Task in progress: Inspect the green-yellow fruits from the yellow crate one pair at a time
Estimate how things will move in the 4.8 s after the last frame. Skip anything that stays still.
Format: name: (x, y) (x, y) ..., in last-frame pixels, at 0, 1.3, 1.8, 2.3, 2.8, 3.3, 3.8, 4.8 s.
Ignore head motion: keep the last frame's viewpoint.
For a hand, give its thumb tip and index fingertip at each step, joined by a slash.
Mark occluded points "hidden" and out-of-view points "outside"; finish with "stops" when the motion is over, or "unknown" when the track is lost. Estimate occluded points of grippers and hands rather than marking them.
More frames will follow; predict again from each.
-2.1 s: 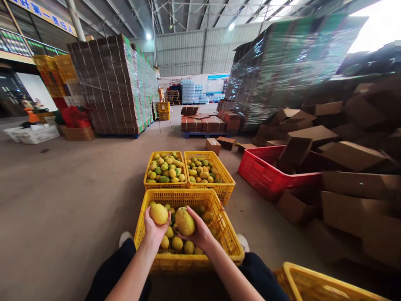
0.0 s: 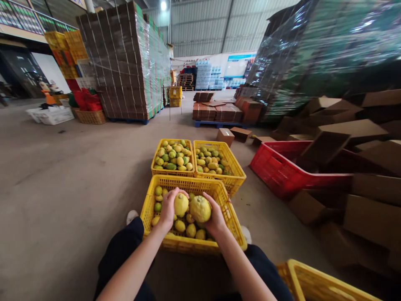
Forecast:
smooth yellow lemon: (181, 204) (173, 198) (169, 192) (172, 193) (172, 187) (178, 189) stops
large bumpy green-yellow lemon: (200, 209) (207, 198) (205, 200) (199, 199) (200, 202) (201, 202) (201, 197) (203, 196)
left hand: (179, 188)/(184, 196) (167, 190)/(172, 188) (164, 184)/(172, 184) (165, 186)/(173, 183) (164, 184)/(180, 186) (172, 181)/(184, 191) (187, 194)/(177, 180) (185, 193)/(176, 182)
right hand: (200, 193)/(199, 198) (212, 191)/(204, 193) (207, 196)/(205, 193) (202, 194)/(200, 192) (205, 192)/(196, 195) (206, 191)/(196, 198) (194, 197)/(205, 193) (194, 201)/(209, 190)

